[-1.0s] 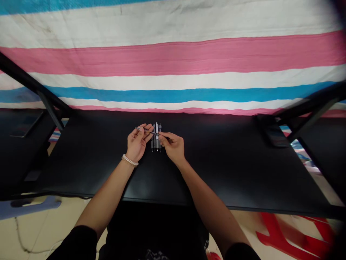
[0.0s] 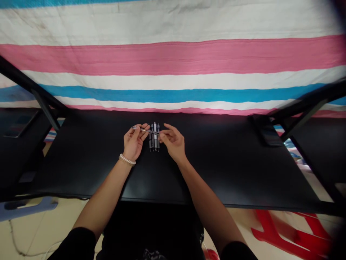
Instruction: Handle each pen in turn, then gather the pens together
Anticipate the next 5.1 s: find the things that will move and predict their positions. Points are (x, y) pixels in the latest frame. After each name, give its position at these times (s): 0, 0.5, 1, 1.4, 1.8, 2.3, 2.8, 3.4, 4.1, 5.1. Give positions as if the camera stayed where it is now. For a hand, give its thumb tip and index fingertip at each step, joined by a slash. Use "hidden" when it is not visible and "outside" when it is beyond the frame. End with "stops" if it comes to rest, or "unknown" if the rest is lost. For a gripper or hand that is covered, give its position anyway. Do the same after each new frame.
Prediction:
gray click pen: (150, 131) (149, 130) (151, 133) (149, 133) (147, 134) (132, 141) (147, 140) (188, 138) stops
gray click pen: (158, 137) (158, 137) (158, 137) (158, 137) (158, 137) (158, 137) (158, 137) (158, 137) (163, 136) (148, 132)
left hand: (140, 125)/(141, 126) (136, 124)/(137, 125) (141, 125)/(142, 126) (140, 125)/(141, 126) (134, 122)/(138, 126) (115, 126)/(122, 130) (122, 122)/(143, 126) (135, 129)/(138, 125) (132, 127)/(135, 125) (137, 123)/(139, 125)
right hand: (160, 134)/(159, 131) (161, 134)/(161, 132) (159, 135)/(157, 135) (157, 137)/(157, 138) (156, 138)/(155, 139) (158, 137)/(157, 139) (150, 147)/(148, 142) (180, 143)/(182, 139) (167, 142)/(164, 140) (155, 137)/(155, 133)

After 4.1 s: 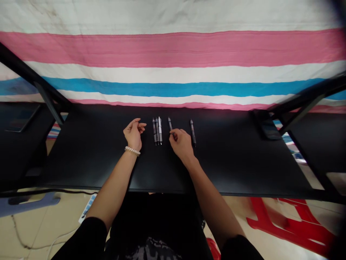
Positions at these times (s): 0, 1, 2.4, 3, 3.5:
gray click pen: (171, 129) (158, 125) (158, 126) (148, 135) (151, 135)
left hand: (138, 121)/(140, 119) (144, 117)/(145, 119) (143, 117)/(145, 119) (130, 119)/(135, 127) (130, 118)/(144, 121)
right hand: (172, 136)/(169, 135) (161, 130)/(161, 127) (164, 128)/(162, 129) (155, 139)/(154, 137) (155, 141)/(153, 137)

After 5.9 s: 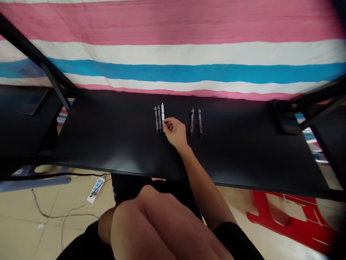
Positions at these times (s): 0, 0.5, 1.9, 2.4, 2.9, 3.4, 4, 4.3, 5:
white click pen: (163, 116) (168, 117) (160, 108) (161, 108) (159, 108) (160, 109) stops
right hand: (165, 125)/(163, 123) (169, 124)/(166, 121) (168, 114)/(164, 117) (169, 113)/(167, 114) (171, 116)/(170, 113) (170, 116)/(168, 113) (167, 116)/(166, 113) (169, 115)/(167, 119) (170, 115)/(167, 124)

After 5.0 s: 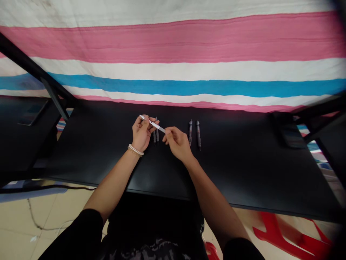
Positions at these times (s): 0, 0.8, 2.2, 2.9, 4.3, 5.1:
white click pen: (156, 126) (152, 132) (187, 129) stops
gray click pen: (157, 132) (157, 132) (164, 128) (165, 124) (159, 124) (159, 125)
left hand: (150, 115)/(148, 119) (130, 114)/(145, 119) (146, 118)/(146, 117) (150, 119)/(151, 117) (151, 116)/(150, 119) (151, 116)/(150, 119)
right hand: (166, 129)/(164, 137) (156, 141)/(154, 138) (160, 138)/(158, 137) (163, 134)/(160, 132) (166, 128)/(163, 127) (162, 131)/(163, 126)

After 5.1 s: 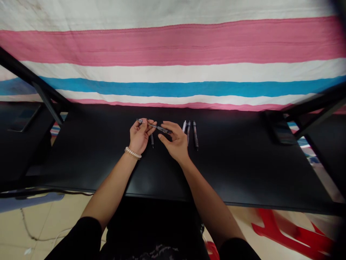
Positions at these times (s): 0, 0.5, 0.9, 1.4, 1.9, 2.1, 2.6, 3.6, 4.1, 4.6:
gray click pen: (155, 127) (152, 126) (154, 126) (153, 127) (153, 128) (153, 128) (149, 134) (183, 130) stops
gray click pen: (152, 137) (152, 137) (152, 137) (152, 137) (152, 137) (152, 137) (152, 137) (154, 133) (157, 131) (155, 128)
left hand: (147, 118)/(146, 121) (143, 116)/(142, 119) (146, 117)/(145, 120) (146, 117)/(145, 120) (146, 117)/(145, 120) (147, 118)/(145, 120) (129, 114)/(141, 124) (154, 128)/(152, 123) (153, 124)/(149, 118) (144, 117)/(145, 115)
right hand: (159, 133)/(159, 127) (163, 131)/(161, 128) (159, 133)/(159, 126) (160, 133)/(161, 129) (160, 133)/(159, 129) (160, 134)/(159, 130) (154, 140)/(152, 138) (169, 138)/(170, 140) (155, 140)/(155, 133) (159, 133)/(151, 136)

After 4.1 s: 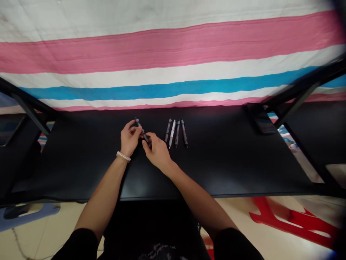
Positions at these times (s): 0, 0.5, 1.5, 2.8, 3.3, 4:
gray click pen: (143, 133) (140, 130) (140, 128) (141, 129) (140, 130) (132, 141)
left hand: (141, 126)/(137, 121) (131, 120)/(132, 118) (131, 120)/(132, 121) (131, 121)/(133, 121) (132, 121)/(132, 121) (114, 123)/(123, 125)
right hand: (144, 141)/(144, 135) (146, 134)/(140, 138) (147, 134)/(148, 129) (149, 134)/(150, 132) (149, 135)/(148, 137) (138, 147)/(138, 144)

